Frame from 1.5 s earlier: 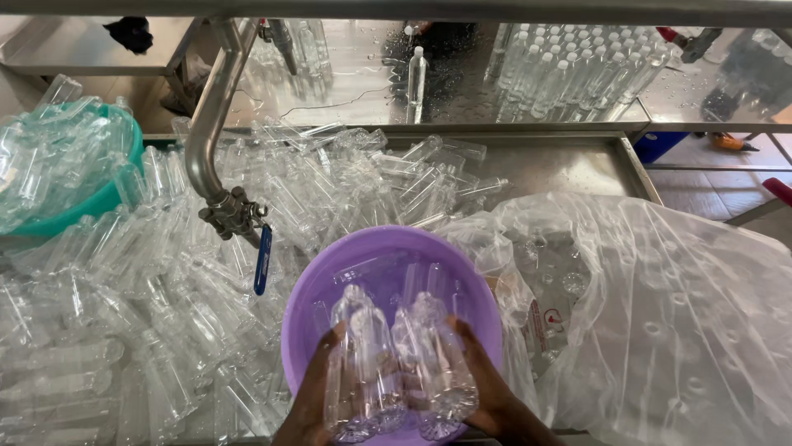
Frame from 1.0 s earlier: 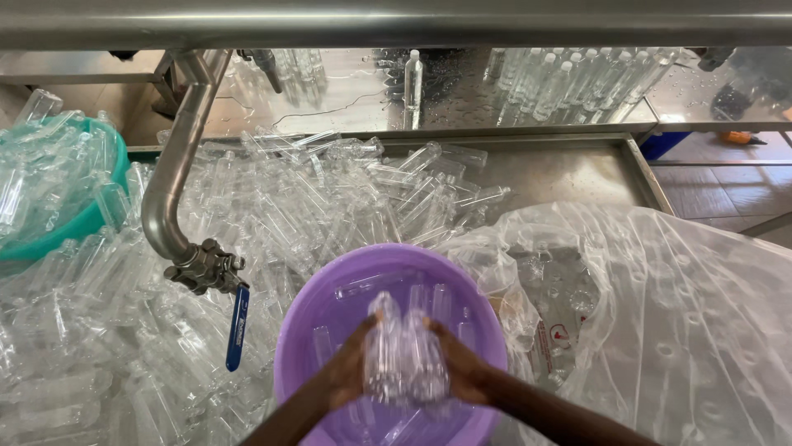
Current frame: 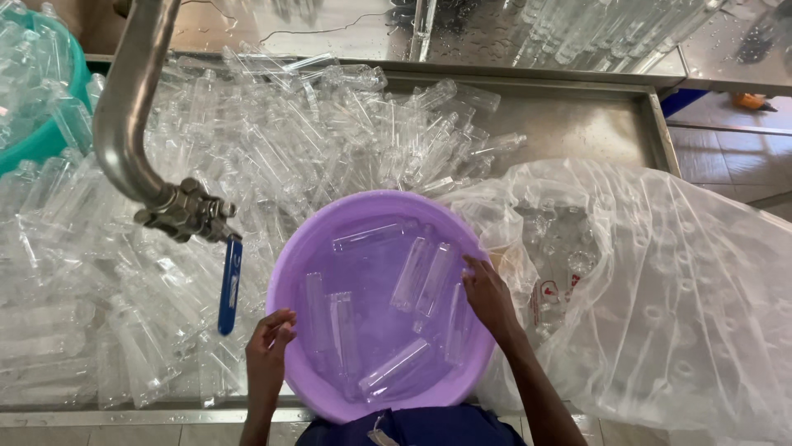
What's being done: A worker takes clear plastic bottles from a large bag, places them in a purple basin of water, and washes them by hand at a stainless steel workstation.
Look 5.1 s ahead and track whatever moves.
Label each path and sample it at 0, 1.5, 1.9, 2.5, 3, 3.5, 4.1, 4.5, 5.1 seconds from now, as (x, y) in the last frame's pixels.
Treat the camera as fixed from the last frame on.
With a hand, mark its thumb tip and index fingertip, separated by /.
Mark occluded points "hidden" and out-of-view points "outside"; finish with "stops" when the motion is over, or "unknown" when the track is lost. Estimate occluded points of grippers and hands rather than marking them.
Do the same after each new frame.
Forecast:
bunch of clear plastic bottles: (418, 276) (372, 272) (383, 283) (406, 287) (388, 277) (384, 266) (384, 257) stops
left hand: (289, 326)/(289, 312) (358, 333)/(295, 301) (343, 281)/(317, 250) (371, 358)/(393, 334) (374, 287)/(343, 244) (383, 284)/(340, 257) (380, 273)/(344, 252) (375, 273)/(344, 253) (360, 270)/(342, 251)
right hand: (466, 272)/(464, 255) (359, 256)/(413, 236) (374, 272)/(421, 240) (394, 278)/(432, 236) (383, 282)/(413, 249) (377, 288)/(402, 253) (380, 275)/(405, 250) (379, 276)/(406, 252) (385, 275)/(391, 258)

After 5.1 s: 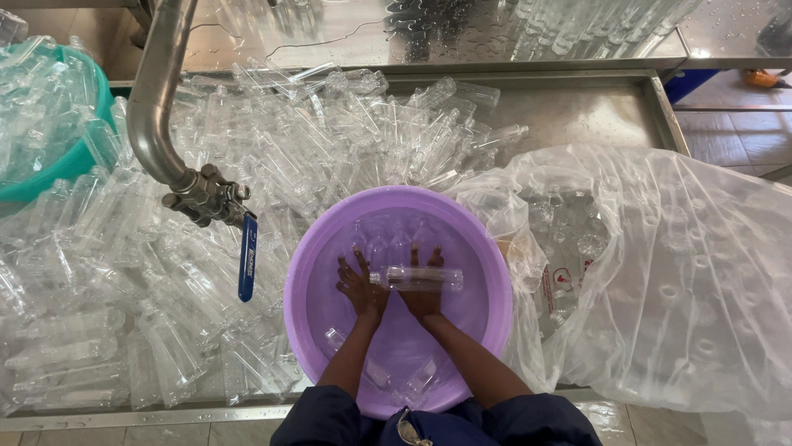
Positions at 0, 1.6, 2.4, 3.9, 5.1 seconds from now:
bunch of clear plastic bottles: (394, 248) (391, 250) (387, 284) (404, 376) (405, 381)
left hand: (372, 267)/(353, 249) (391, 274)/(354, 248) (373, 278)/(369, 270) (380, 342)/(379, 325) (378, 363)/(381, 348)
right hand: (396, 268)/(401, 250) (389, 268)/(415, 243) (414, 281)/(415, 261) (419, 324)/(401, 317) (435, 352)/(426, 343)

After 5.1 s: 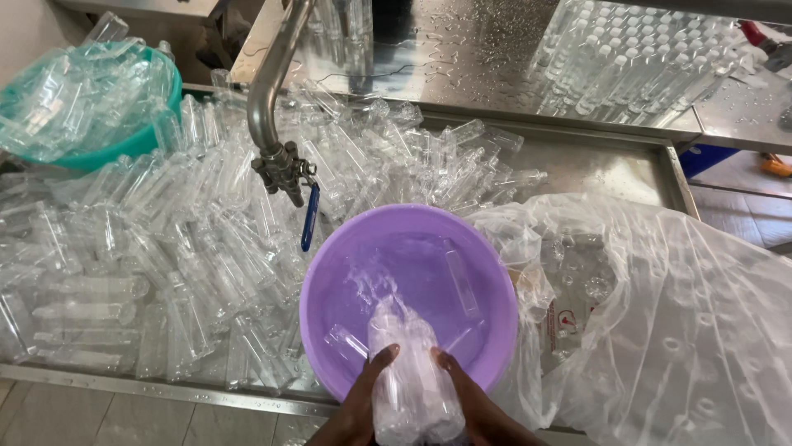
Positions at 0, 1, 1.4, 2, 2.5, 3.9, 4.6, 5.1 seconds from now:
bunch of clear plastic bottles: (411, 374) (424, 371) (435, 371) (413, 301) (347, 165) hidden hidden hidden
bunch of clear plastic bottles: hidden hidden hidden hidden hidden hidden (402, 323) (420, 312)
left hand: (393, 346)/(391, 343) (397, 334)/(385, 338) (400, 315)/(403, 321) (386, 267)/(392, 272) (343, 185)/(296, 165) (343, 330)/(323, 308) (384, 343)/(359, 313) (377, 330)/(380, 297)
right hand: (443, 351)/(433, 347) (459, 340)/(434, 340) (468, 330)/(462, 329) (429, 269)/(430, 278) (359, 182)/(366, 142) (492, 314)/(494, 297) (448, 324)/(465, 294) (450, 321)/(470, 293)

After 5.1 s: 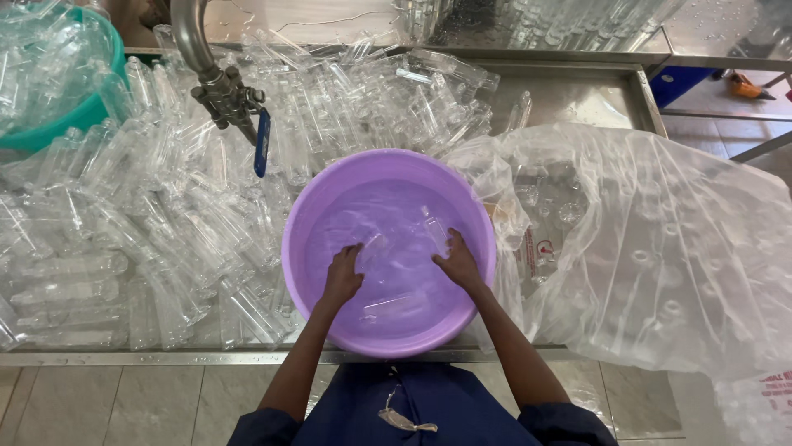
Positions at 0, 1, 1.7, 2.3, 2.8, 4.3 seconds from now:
bunch of clear plastic bottles: (402, 254) (386, 259) (400, 237) (391, 235) stops
left hand: (362, 276)/(361, 244) (385, 317)/(370, 282) (381, 256)/(355, 244) (375, 252)/(347, 240) (375, 251)/(349, 240) (371, 246)/(348, 241)
right hand: (431, 258)/(449, 230) (388, 255)/(407, 213) (396, 253)/(424, 216) (392, 247)/(413, 216) stops

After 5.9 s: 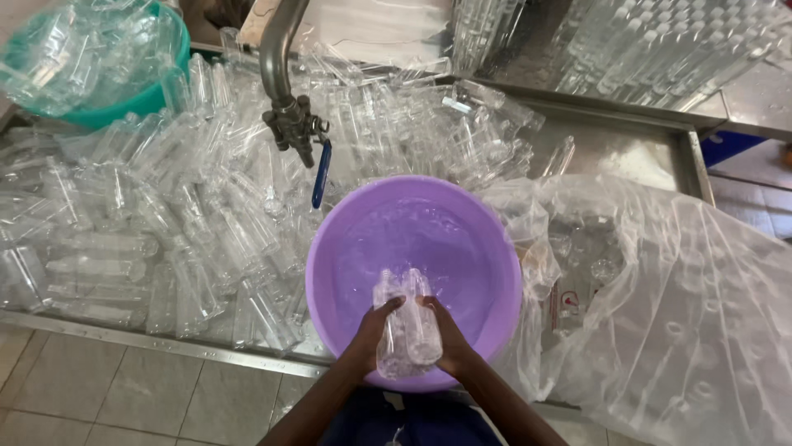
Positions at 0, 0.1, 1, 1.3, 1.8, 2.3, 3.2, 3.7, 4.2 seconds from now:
bunch of clear plastic bottles: (406, 325) (411, 346) (408, 326) (401, 315) (444, 359) (449, 350) (373, 370) (298, 279) (278, 389)
left hand: (404, 298)/(400, 299) (404, 305)/(401, 303) (395, 304)/(401, 312) (390, 301)/(379, 310) (432, 344)/(416, 336) (383, 322)/(386, 323) (285, 342)/(340, 313) (284, 250)/(326, 256) (231, 344)/(270, 323)
right hand: (428, 300)/(417, 304) (434, 315)/(420, 315) (426, 300)/(420, 302) (432, 338)/(432, 291) (472, 361)/(469, 324) (513, 333)/(450, 319) (440, 371)/(425, 343) unknown

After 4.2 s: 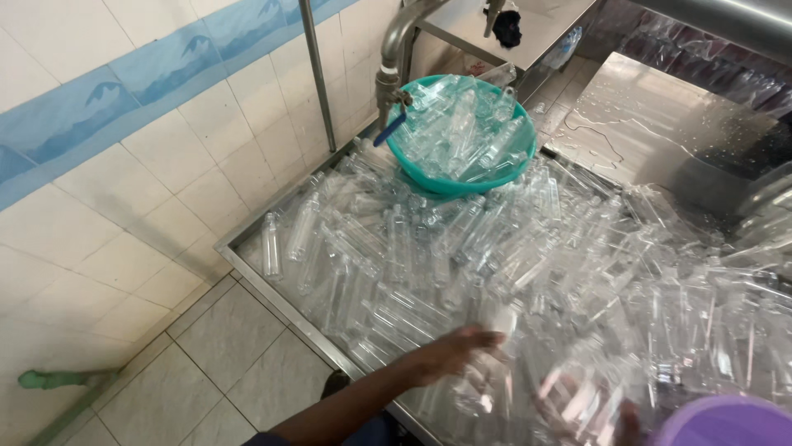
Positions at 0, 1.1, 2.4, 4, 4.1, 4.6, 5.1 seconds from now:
bunch of clear plastic bottles: hidden hidden hidden (628, 206) (620, 208) (643, 206) (647, 203)
left hand: (479, 352)/(494, 329) (524, 301)/(514, 273) (538, 258)/(537, 245) (560, 199)/(542, 204) (544, 206)/(541, 202) (605, 206)/(573, 200) (619, 223)/(582, 197)

